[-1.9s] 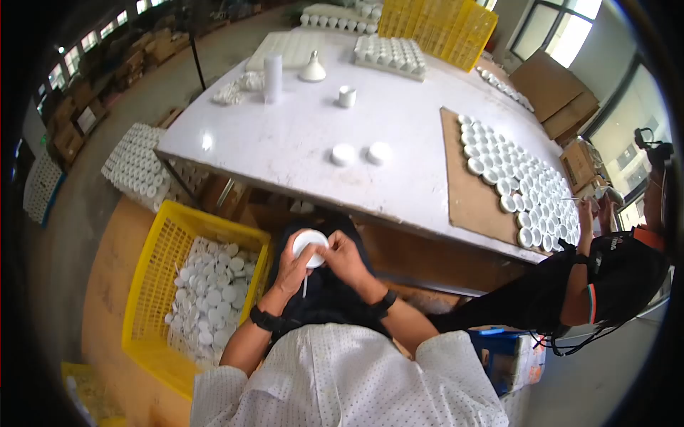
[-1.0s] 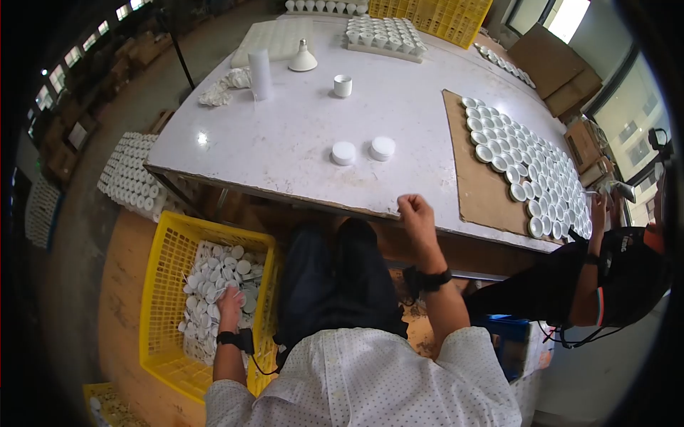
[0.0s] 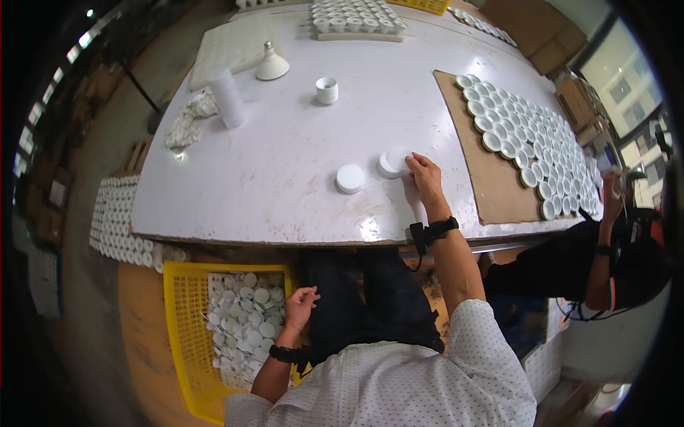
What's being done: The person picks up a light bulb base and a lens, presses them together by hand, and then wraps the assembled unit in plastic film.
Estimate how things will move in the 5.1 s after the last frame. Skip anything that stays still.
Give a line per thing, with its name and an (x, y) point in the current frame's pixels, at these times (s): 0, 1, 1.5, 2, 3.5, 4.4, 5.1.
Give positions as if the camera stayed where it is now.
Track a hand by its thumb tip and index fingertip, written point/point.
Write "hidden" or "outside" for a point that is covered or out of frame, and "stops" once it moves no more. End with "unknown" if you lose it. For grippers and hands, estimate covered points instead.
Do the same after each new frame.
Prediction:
white round lamp housing with wire: hidden (488, 176) (488, 176) (472, 164) (444, 265) (439, 285) (447, 284)
frosted round lens: (399, 160) (378, 281) (449, 258) (458, 287) (422, 276) (426, 272) (531, 182)
left hand: (311, 292)/(315, 289) (367, 289)/(368, 287) (438, 209)/(426, 180) (450, 180)/(432, 149) (406, 274)/(396, 246) (399, 292)/(390, 258) (392, 299)/(385, 262)
right hand: (408, 156)/(407, 157) (383, 279)/(388, 278) (453, 258)/(449, 257) (458, 287)/(456, 286) (425, 277)/(423, 271) (431, 272)/(429, 264) (530, 184)/(526, 183)

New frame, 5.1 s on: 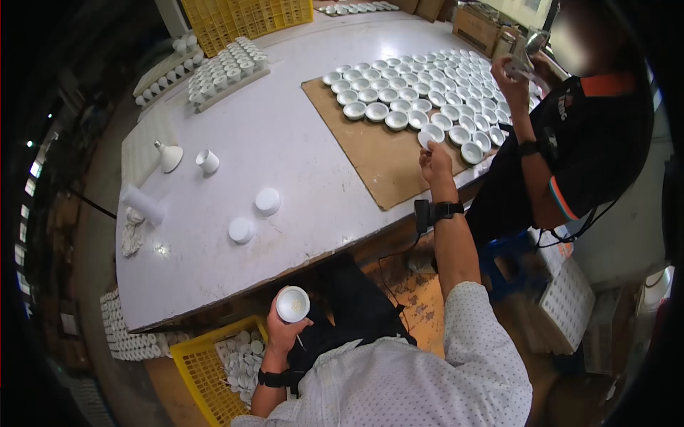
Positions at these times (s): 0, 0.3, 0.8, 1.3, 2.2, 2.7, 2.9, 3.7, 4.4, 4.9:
white round lamp housing with wire: (293, 304) (297, 302) (301, 294) (306, 296) (296, 298) (299, 301) (298, 298) (288, 279) (292, 275) (290, 281)
frosted round lens: (431, 137) (417, 140) (377, 164) (353, 219) (336, 256) (334, 240) (330, 164) (323, 261) (297, 272) (295, 280)
left hand: (307, 321)/(291, 289) (314, 317)/(299, 293) (318, 308)/(299, 286) (323, 310)/(305, 287) (317, 311)/(296, 286) (317, 314)/(299, 289) (317, 310)/(299, 284) (311, 294)/(284, 261) (301, 277)/(286, 258) (295, 284)/(284, 266)
right hand: (429, 140)/(426, 141) (419, 138)/(418, 137) (379, 160)/(376, 154) (354, 213)/(355, 215) (338, 252)/(337, 252) (336, 228)/(336, 230) (330, 169)/(328, 169) (326, 254)/(323, 251) (301, 268)/(303, 260) (294, 274)/(308, 272)

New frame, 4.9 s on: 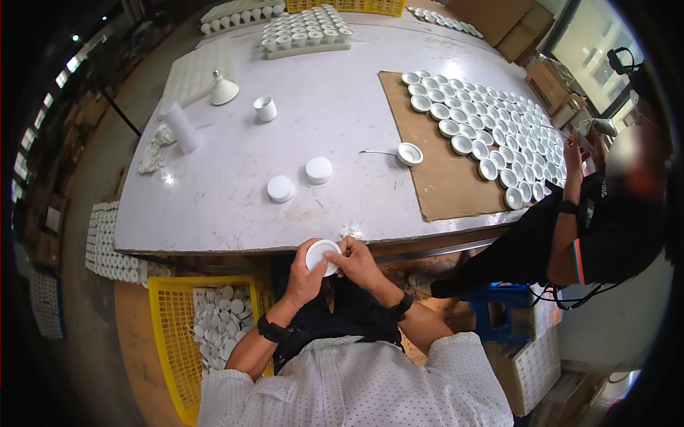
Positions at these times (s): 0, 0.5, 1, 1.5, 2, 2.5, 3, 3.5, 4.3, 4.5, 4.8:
white round lamp housing with wire: (324, 257) (256, 299) (213, 334) hidden hidden hidden hidden hidden hidden hidden hidden
white round lamp housing with wire: (409, 154) (408, 157) (419, 146) (300, 277) (284, 289) (288, 290) (286, 283) (300, 256) (290, 262) stops
frosted round lens: (324, 257) (257, 298) (213, 334) hidden hidden hidden hidden hidden hidden hidden hidden
frosted round lens: hidden hidden hidden hidden (324, 166) (323, 166) (336, 171) (323, 219) (288, 262) stops
left hand: (323, 261)/(317, 240) (253, 297)/(250, 289) (220, 332)/(212, 325) (309, 291)/(289, 254) (296, 305)/(275, 275) (300, 305)/(282, 278) (298, 297)/(279, 269) (310, 273)/(295, 245) (287, 262)/(286, 249) stops
right hand: (326, 252)/(339, 253) (400, 156)/(422, 140) (405, 152)/(425, 138) (306, 293)/(278, 255) (325, 167)/(342, 166) (328, 163)/(336, 172) (343, 173)/(342, 177) (332, 218)/(329, 221) (313, 274)/(292, 262) (309, 275)/(291, 263) (306, 277)/(294, 266)

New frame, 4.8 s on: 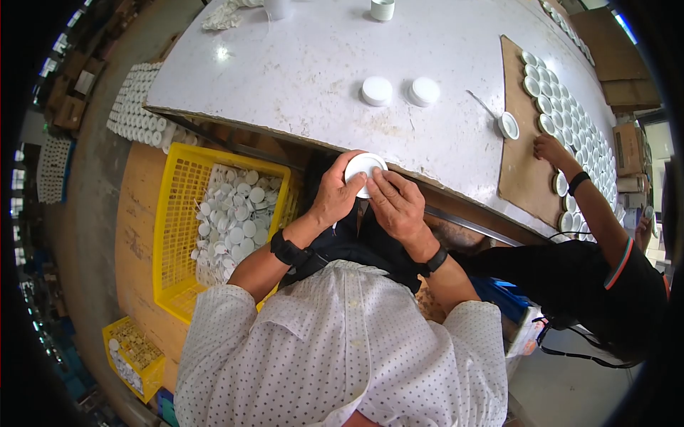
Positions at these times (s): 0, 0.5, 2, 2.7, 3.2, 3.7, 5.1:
white round lamp housing with wire: (366, 174) (257, 197) hidden hidden hidden hidden hidden
white round lamp housing with wire: (509, 126) (511, 124) (329, 202) (366, 182) (364, 171) (358, 176) hidden
frosted round lens: (366, 174) (257, 197) hidden hidden hidden hidden hidden
frosted round lens: hidden hidden (429, 90) (429, 119) (371, 170) (359, 174) hidden
left hand: (362, 176)/(362, 156) (259, 202)/(249, 187) (335, 223)/(330, 185) (366, 205)/(364, 164) (367, 186)/(364, 155) (355, 175)/(357, 157) (221, 244)/(218, 243)
right hand: (375, 196)/(372, 180) (498, 125)/(519, 120) (438, 89)/(443, 96) (432, 124)/(431, 121) (388, 193)/(377, 175) (372, 199)/(360, 183) (414, 102)/(432, 75)

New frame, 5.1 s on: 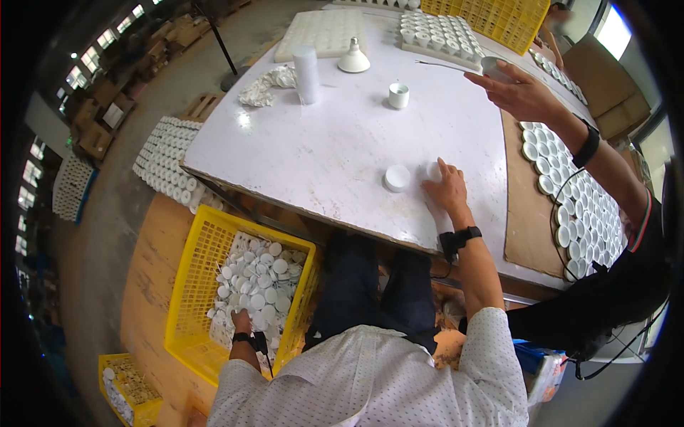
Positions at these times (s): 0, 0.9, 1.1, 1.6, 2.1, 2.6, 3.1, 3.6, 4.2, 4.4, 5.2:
tall stack of frosted lenses: (307, 75) (307, 75) (307, 75) (307, 75) (307, 75) (304, 71) (301, 94) (306, 140) (313, 143) (313, 142) (306, 145)
clear plastic film strip: hidden hidden hidden hidden hidden hidden hidden hidden (331, 168) (332, 170) (336, 181)
left hand: (243, 307)/(240, 306) (282, 199)/(280, 191) (294, 149)/(286, 138) (305, 107)/(295, 104) (285, 93)/(269, 81) (320, 85)/(298, 75) (315, 106)/(304, 93) (322, 162)/(313, 138) (328, 165)/(316, 147) stops
right hand: (427, 184)/(442, 158) (434, 230)/(442, 211) (437, 232)/(444, 216) (433, 233)/(434, 223) (434, 236)/(431, 226) (433, 239)/(431, 228) (433, 236)/(431, 226) (422, 230)/(424, 219) (331, 170)/(334, 163) (337, 168)/(340, 171) (349, 174)/(350, 177)

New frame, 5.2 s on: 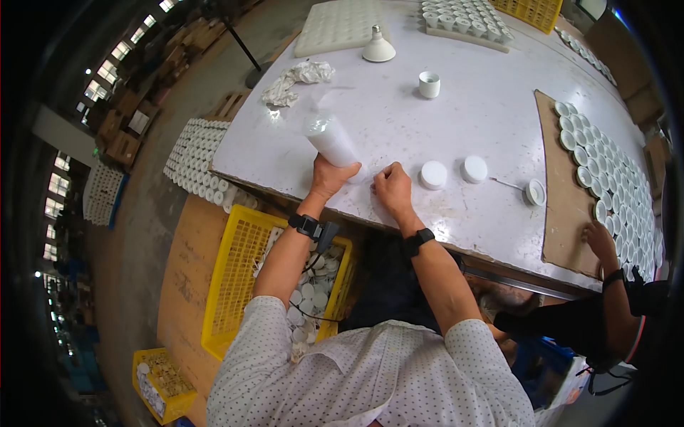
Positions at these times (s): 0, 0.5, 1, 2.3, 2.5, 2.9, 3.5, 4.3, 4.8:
tall stack of frosted lenses: (335, 144) (338, 156) (359, 173) (367, 162) (369, 160) (369, 156) (364, 155) (363, 154) (352, 151)
clear plastic film strip: (369, 179) (376, 170) (376, 163) (436, 96) (477, 188) (394, 211) (379, 257) (380, 240) (381, 224)
left hand: (357, 165)/(346, 149) (361, 181)/(357, 153) (369, 201)/(373, 166) (378, 189)/(361, 162) (379, 190)/(362, 163) (379, 186)/(357, 160) (381, 185)/(356, 164) (380, 188)/(355, 153) (372, 180)/(357, 160)
right hand: (382, 171)/(384, 175) (386, 163)/(385, 162) (379, 155)/(378, 157) (475, 90)/(470, 93) (527, 151)/(523, 154) (397, 249)/(407, 210) (400, 293)/(408, 296) (393, 263)/(396, 258) (391, 251)/(397, 248)

